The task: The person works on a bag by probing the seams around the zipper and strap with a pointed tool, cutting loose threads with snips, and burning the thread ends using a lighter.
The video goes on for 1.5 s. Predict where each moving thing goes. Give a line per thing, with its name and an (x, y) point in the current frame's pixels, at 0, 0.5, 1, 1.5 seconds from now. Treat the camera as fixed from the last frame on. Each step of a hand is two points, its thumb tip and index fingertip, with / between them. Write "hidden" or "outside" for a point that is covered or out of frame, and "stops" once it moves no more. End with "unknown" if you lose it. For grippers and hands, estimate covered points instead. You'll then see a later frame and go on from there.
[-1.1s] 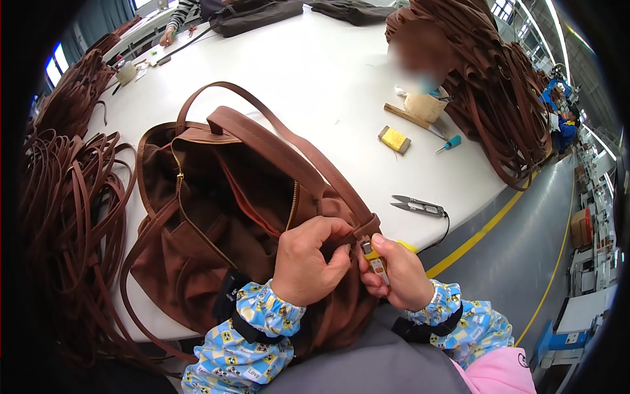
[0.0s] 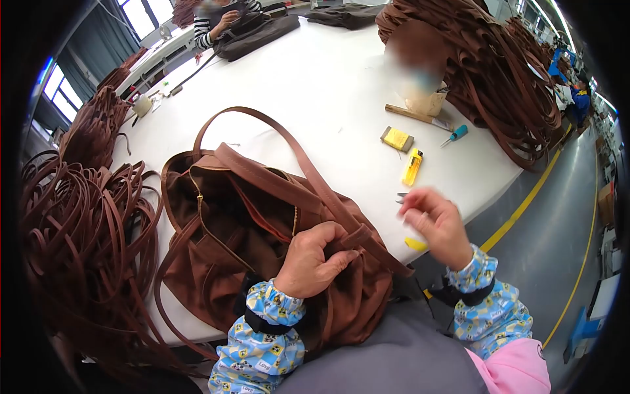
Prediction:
left hand: (354, 254)/(348, 245) (355, 256)/(342, 248) (360, 279)/(333, 242) (280, 247)/(329, 234)
right hand: (404, 216)/(403, 202) (369, 274)/(368, 262) (373, 281)/(366, 242) (346, 324)/(321, 288)

